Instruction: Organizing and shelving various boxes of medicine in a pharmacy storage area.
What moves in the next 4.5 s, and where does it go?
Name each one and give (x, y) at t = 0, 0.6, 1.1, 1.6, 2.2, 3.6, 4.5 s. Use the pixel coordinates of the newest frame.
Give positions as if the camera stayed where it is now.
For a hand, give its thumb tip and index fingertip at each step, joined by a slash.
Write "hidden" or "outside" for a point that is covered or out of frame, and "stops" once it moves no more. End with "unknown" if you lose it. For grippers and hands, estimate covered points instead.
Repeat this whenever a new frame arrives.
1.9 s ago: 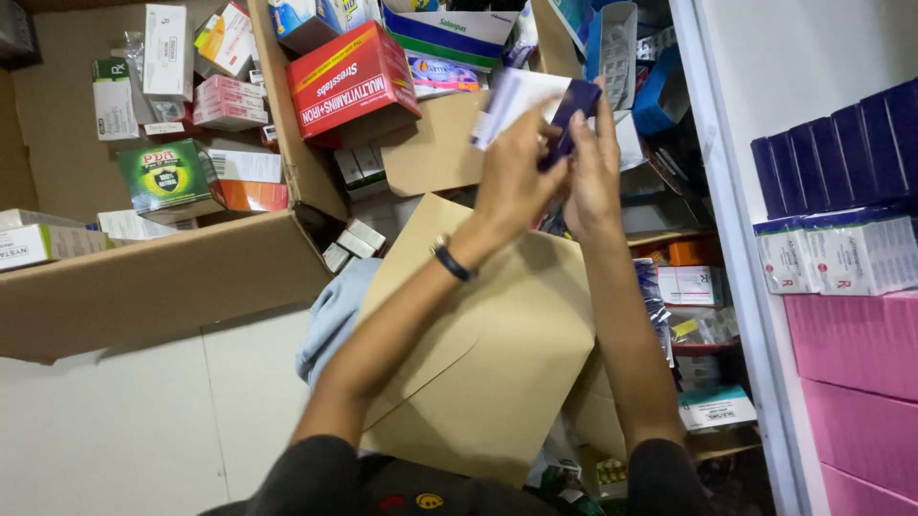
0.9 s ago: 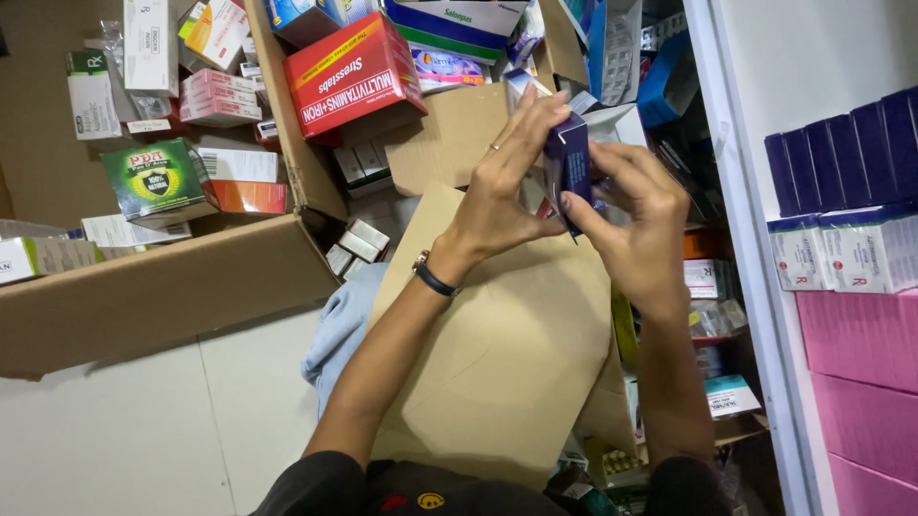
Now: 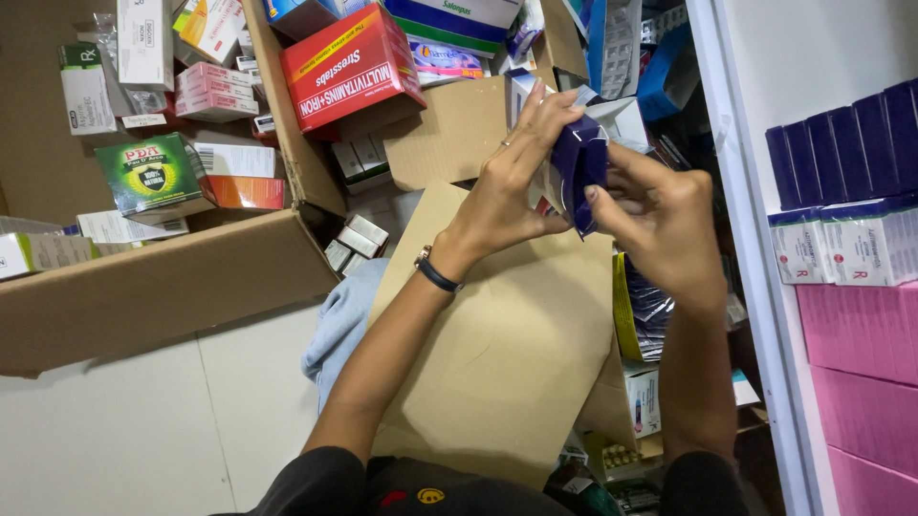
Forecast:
left hand: (580, 215)/(578, 110) (567, 218)/(569, 106) (569, 207)/(555, 93) (577, 216)/(550, 97) stops
right hand: (591, 188)/(596, 137) (598, 184)/(610, 104) (569, 190)/(582, 168) (622, 177)/(605, 148) (591, 190)/(602, 144) (586, 194)/(604, 143) (577, 196)/(599, 146)

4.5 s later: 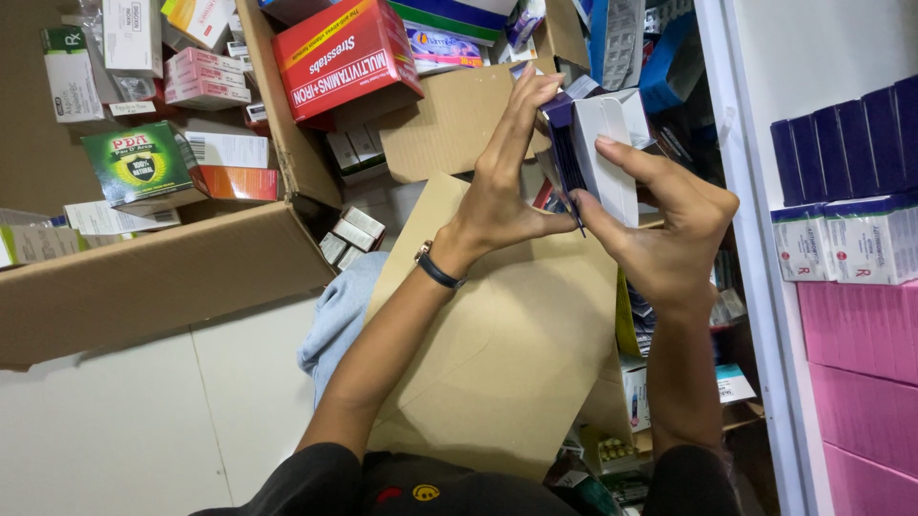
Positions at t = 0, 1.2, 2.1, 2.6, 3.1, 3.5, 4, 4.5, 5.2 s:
purple and white Fever Aid box: (565, 155) (554, 144) (557, 164) (564, 177) (557, 158) (552, 155) (555, 153) (556, 153) (537, 148)
left hand: (588, 210)/(552, 87) (588, 202)/(537, 108) (593, 227)/(532, 120) (586, 224)/(568, 103) (584, 215)/(547, 86) (585, 195)/(540, 85) (582, 197)/(543, 87) (581, 199)/(547, 85) (479, 111)/(530, 95)
right hand: (580, 191)/(605, 140) (565, 190)/(569, 176) (548, 168)/(575, 119) (551, 172)/(560, 139) (579, 202)/(579, 137) (565, 203)/(574, 148) (558, 195)/(577, 140) (557, 183)/(579, 134) (579, 174)/(564, 157)

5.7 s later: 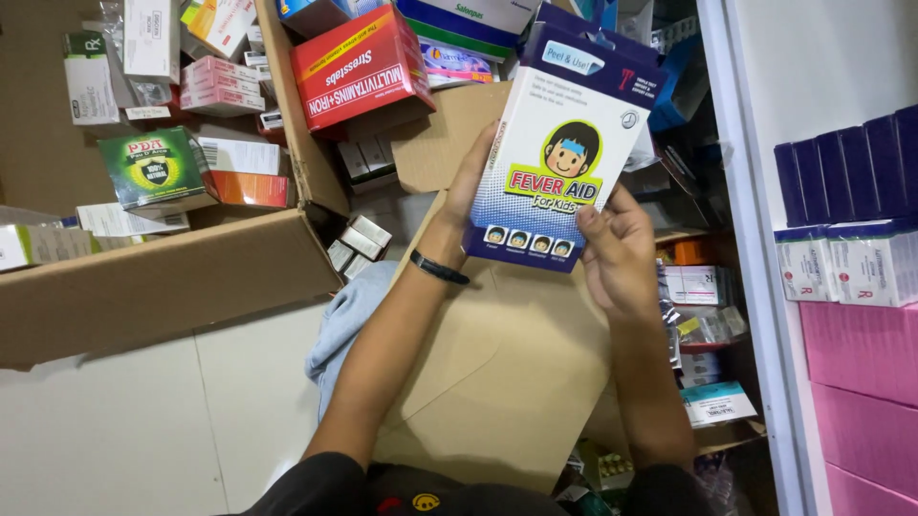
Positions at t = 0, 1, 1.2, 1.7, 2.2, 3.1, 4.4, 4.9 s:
purple and white Fever Aid box: (559, 146) (587, 143) (657, 161) outside outside hidden hidden hidden
left hand: (496, 120)/(543, 112) (530, 141)/(605, 158) (643, 217)/(641, 152) outside outside (750, 72)/(754, 24) unknown
right hand: (584, 208)/(577, 175) (584, 194)/(612, 158) (678, 221)/(702, 165) outside outside unknown

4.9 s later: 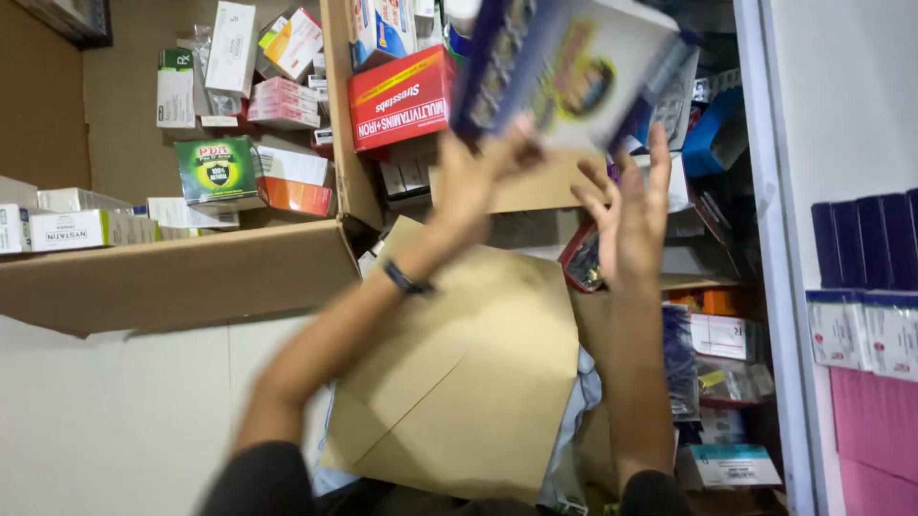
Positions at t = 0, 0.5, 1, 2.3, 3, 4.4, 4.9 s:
purple and white Fever Aid box: (571, 72) (588, 184) (644, 254) (582, 255) (575, 244) (581, 260) (573, 245)
left hand: (521, 120)/(502, 109) (594, 263)/(535, 125) (586, 279)/(582, 198) (602, 319)/(555, 177) (592, 294)/(581, 197) (607, 308)/(558, 202) (607, 301)/(563, 202)
right hand: (623, 179)/(649, 132) (614, 225)/(652, 191) (675, 254)/(712, 219) (609, 268)/(598, 226) (587, 280)/(601, 235) (647, 265)/(656, 236) (642, 285)/(610, 265)

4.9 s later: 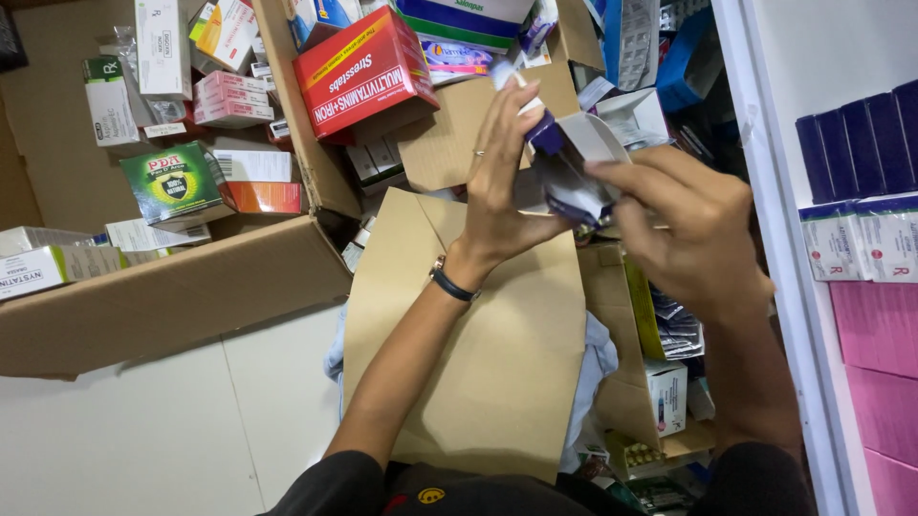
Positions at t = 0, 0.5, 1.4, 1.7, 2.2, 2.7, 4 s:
purple and white Fever Aid box: (556, 158) (525, 140) (538, 142) (543, 149) (546, 142) (540, 141) (576, 124)
left hand: (598, 215)/(541, 111) (567, 176)/(529, 115) (584, 187)/(503, 92) (581, 193)/(496, 76) (582, 195)/(506, 86) (572, 189)/(489, 78) (506, 140)/(521, 127)
right hand: (630, 184)/(596, 168) (566, 185)/(578, 166) (560, 186)/(564, 160) (589, 169)/(585, 121) (573, 169)/(579, 148) (547, 195)/(543, 153) (537, 199)/(537, 188)

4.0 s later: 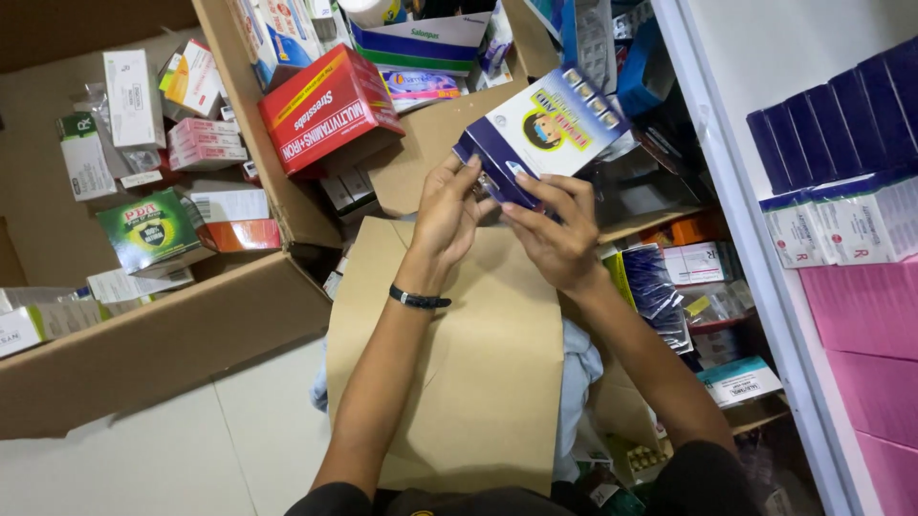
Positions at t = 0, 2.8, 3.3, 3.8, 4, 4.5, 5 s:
red Stresstabs multivitamins box: (330, 112) (330, 112) (330, 112) (330, 112) (333, 132) (335, 101) (361, 195)
large brown envelope: (445, 358) (445, 358) (445, 358) (445, 358) (462, 324) (469, 268) (449, 295)
right hand: (511, 214)/(509, 204) outside (864, 207)/outside (539, 225)/(519, 193) (533, 215)/(527, 178) (531, 201)/(532, 168) (449, 191)/(461, 157)

